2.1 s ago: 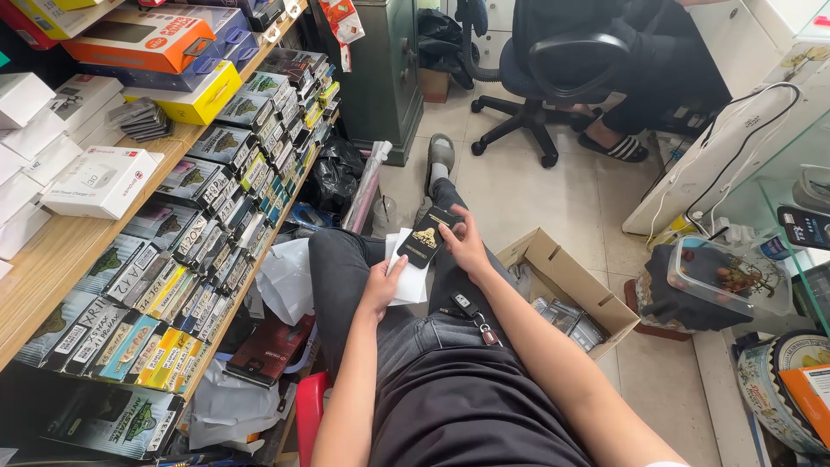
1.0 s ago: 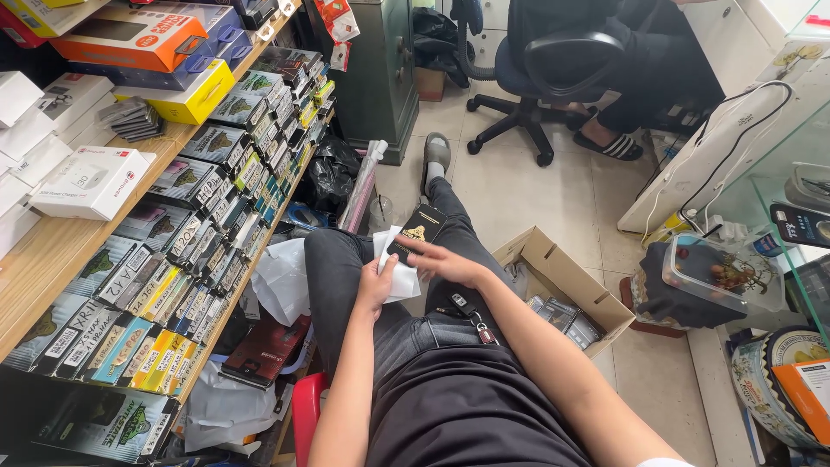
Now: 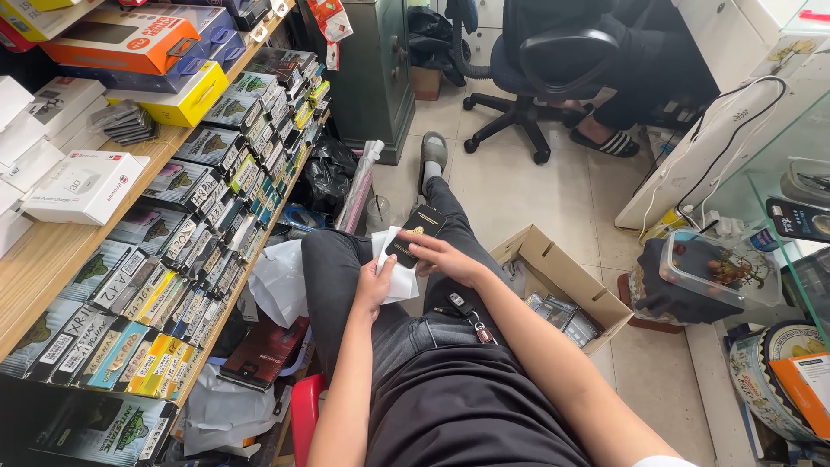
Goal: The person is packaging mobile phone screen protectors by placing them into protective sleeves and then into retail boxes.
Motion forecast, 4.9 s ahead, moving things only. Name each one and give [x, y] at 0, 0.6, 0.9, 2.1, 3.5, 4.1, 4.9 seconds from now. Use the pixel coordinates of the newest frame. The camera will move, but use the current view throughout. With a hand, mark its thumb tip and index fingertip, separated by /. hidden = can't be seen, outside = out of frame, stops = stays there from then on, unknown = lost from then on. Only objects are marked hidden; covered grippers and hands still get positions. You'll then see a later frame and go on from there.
right hand: [408, 247]/[399, 232] [402, 265]/[388, 248] [423, 229]/[425, 204] [404, 263]/[391, 247] [425, 228]/[431, 203] [408, 245]/[402, 223] [408, 248]/[398, 231]

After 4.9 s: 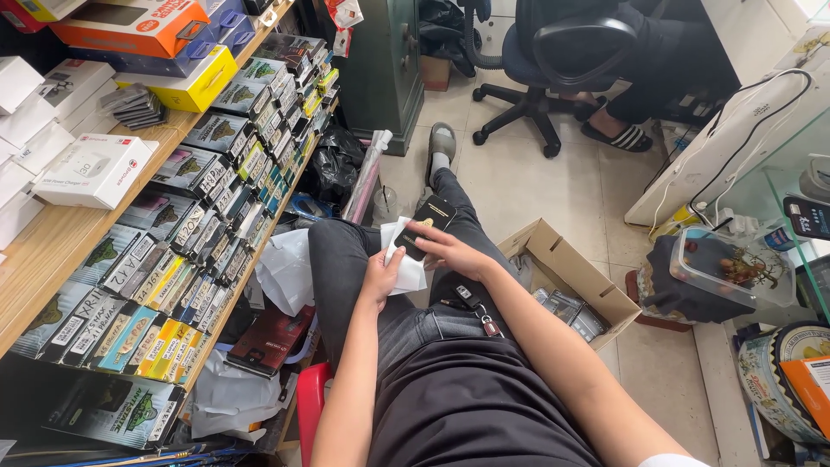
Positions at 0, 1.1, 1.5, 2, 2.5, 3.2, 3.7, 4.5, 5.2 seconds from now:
black screen protector with gold logo: [424, 226] [419, 227] [417, 219] [413, 222] [412, 219] [411, 228] [403, 215] [423, 223] [424, 224]
right hand: [416, 241]/[406, 223] [429, 221]/[435, 194] [412, 249]/[400, 234] [416, 238]/[410, 215] [413, 249]/[400, 245] [419, 245]/[414, 223] [407, 244]/[393, 241] [412, 247]/[399, 235] [415, 243]/[405, 229]

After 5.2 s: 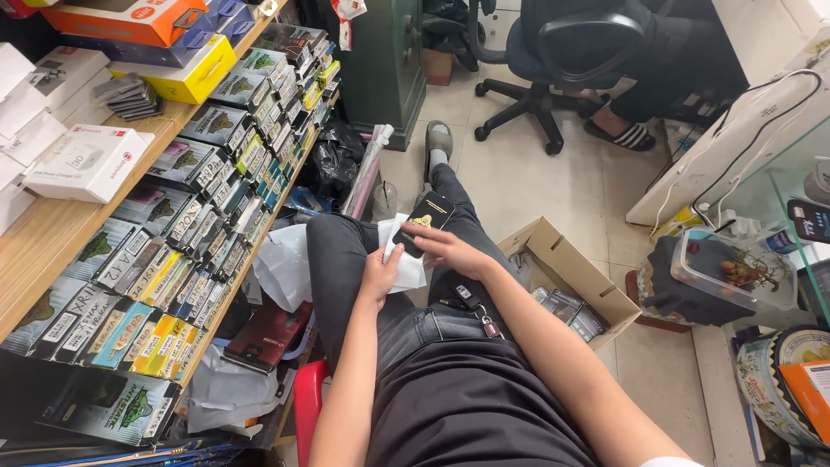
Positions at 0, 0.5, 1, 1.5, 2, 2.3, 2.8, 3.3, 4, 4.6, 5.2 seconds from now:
black screen protector with gold logo: [424, 223] [423, 222] [419, 220] [426, 223] [447, 202] [432, 208] [428, 217] [428, 229] [412, 234] hidden hidden
white protective sleeve: [393, 235] [393, 233] [392, 232] [414, 266] [415, 272] [415, 273] [416, 276] [418, 278] [413, 274] [424, 252] [572, 291]
stack of white sleeves: [409, 269] [408, 268] [407, 266] [391, 236] [399, 231] [395, 235] [397, 235] [400, 236] [393, 236] [395, 242] [402, 260]
left hand: [404, 244]/[406, 253] [404, 243]/[407, 251] [401, 239]/[406, 250] [403, 236]/[414, 250] [414, 245]/[418, 251] [415, 245]/[420, 251] [416, 244]/[420, 251] [422, 249]/[424, 254] [410, 244]/[414, 250] [405, 241]/[413, 248] [396, 245]/[412, 249]
right hand: [415, 242]/[405, 227] [408, 255]/[394, 235] [442, 210]/[459, 191] [428, 223]/[431, 223] [450, 207]/[451, 211] [437, 213]/[442, 218] [434, 223]/[431, 222] [437, 224]/[439, 198] [425, 233]/[418, 225] [430, 223]/[431, 207] [591, 276]/[596, 277]

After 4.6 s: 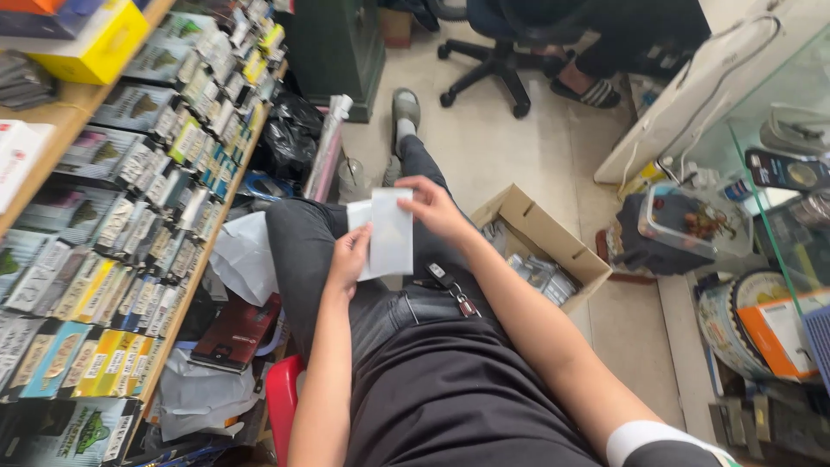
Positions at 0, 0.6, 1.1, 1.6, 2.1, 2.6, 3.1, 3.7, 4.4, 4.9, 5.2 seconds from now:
white protective sleeve: [392, 231] [544, 255] [539, 290] hidden hidden hidden hidden hidden hidden hidden hidden
stack of white sleeves: [361, 223] [369, 242] [372, 242] [372, 238] [363, 221] [364, 219] [364, 222] [364, 221] [362, 221] [380, 254] [372, 261]
white protective sleeve: hidden hidden hidden hidden [388, 245] [391, 236] [390, 239] [390, 238] [392, 233] [388, 220] [389, 237]
left hand: [371, 221]/[380, 228] [362, 227]/[379, 230] [367, 230]/[382, 227] [370, 236]/[377, 217] [390, 241]/[382, 213] [395, 228]/[393, 227] [392, 231]/[392, 230] [396, 231]/[391, 230] [386, 232]/[374, 213] [375, 225]/[387, 235] [372, 218]/[397, 237]
right hand: [396, 201]/[396, 183] [562, 238]/[567, 239] [554, 292]/[562, 280] [436, 175]/[435, 173] [394, 210]/[392, 194] [397, 199]/[395, 194] [403, 191]/[400, 198] [399, 197]/[400, 204] [407, 193]/[404, 197] [413, 185]/[401, 192] [397, 204]/[400, 201]

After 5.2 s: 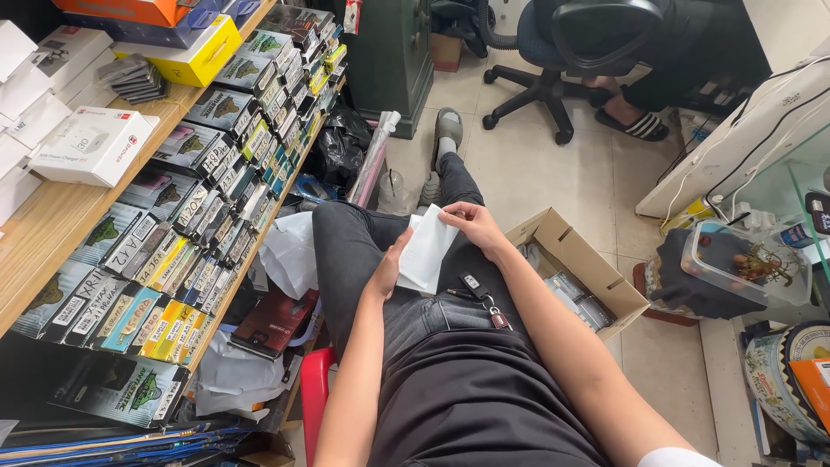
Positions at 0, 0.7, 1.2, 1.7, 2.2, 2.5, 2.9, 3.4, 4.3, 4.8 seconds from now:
stack of white sleeves: [411, 266] [413, 237] [412, 235] [414, 261] stops
white protective sleeve: [428, 245] [431, 245] [434, 241] [427, 236] [411, 225] [404, 224] [400, 220] [403, 224] stops
black screen protector with gold logo: hidden hidden [455, 210] [469, 189] [437, 221] [431, 216] [428, 208] [432, 214] [430, 211] [437, 218]
left hand: [415, 225]/[436, 246] [435, 244]/[434, 259] [435, 245]/[433, 259] [428, 238]/[427, 252] [424, 236]/[424, 252] [418, 233]/[418, 247] [412, 232]/[414, 244] [416, 233]/[417, 246] stops
right hand: [439, 215]/[441, 213] [444, 208]/[445, 210] [458, 193]/[457, 205] [491, 177]/[489, 189] [454, 197]/[453, 205] [446, 205]/[439, 185] [427, 223]/[412, 220] [427, 224]/[419, 202] [419, 245]/[405, 223] [444, 204]/[449, 179]

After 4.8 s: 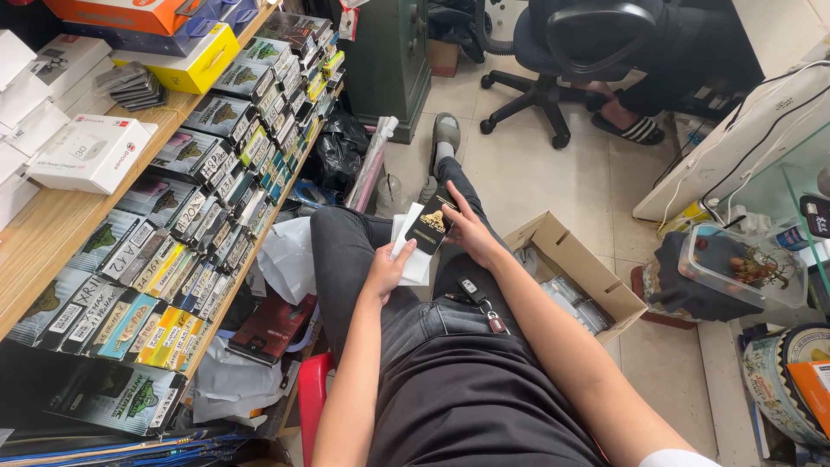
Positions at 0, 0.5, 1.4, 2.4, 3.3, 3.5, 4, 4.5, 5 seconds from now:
white protective sleeve: [406, 227] [402, 226] [399, 225] [386, 224] [403, 226] stops
black screen protector with gold logo: [434, 222] [429, 216] [427, 215] [412, 207] [431, 216] [436, 224] stops
left hand: [418, 240]/[418, 250] [413, 238]/[415, 249] [411, 237]/[413, 248] [399, 233]/[404, 242] [414, 240]/[416, 250] stops
right hand: [442, 208]/[447, 182] [420, 243]/[407, 230] [421, 236]/[410, 222] [418, 239]/[406, 235] [422, 232]/[412, 216] [440, 207]/[445, 183] [421, 240]/[409, 224] [420, 239]/[412, 214] [437, 213]/[444, 185]

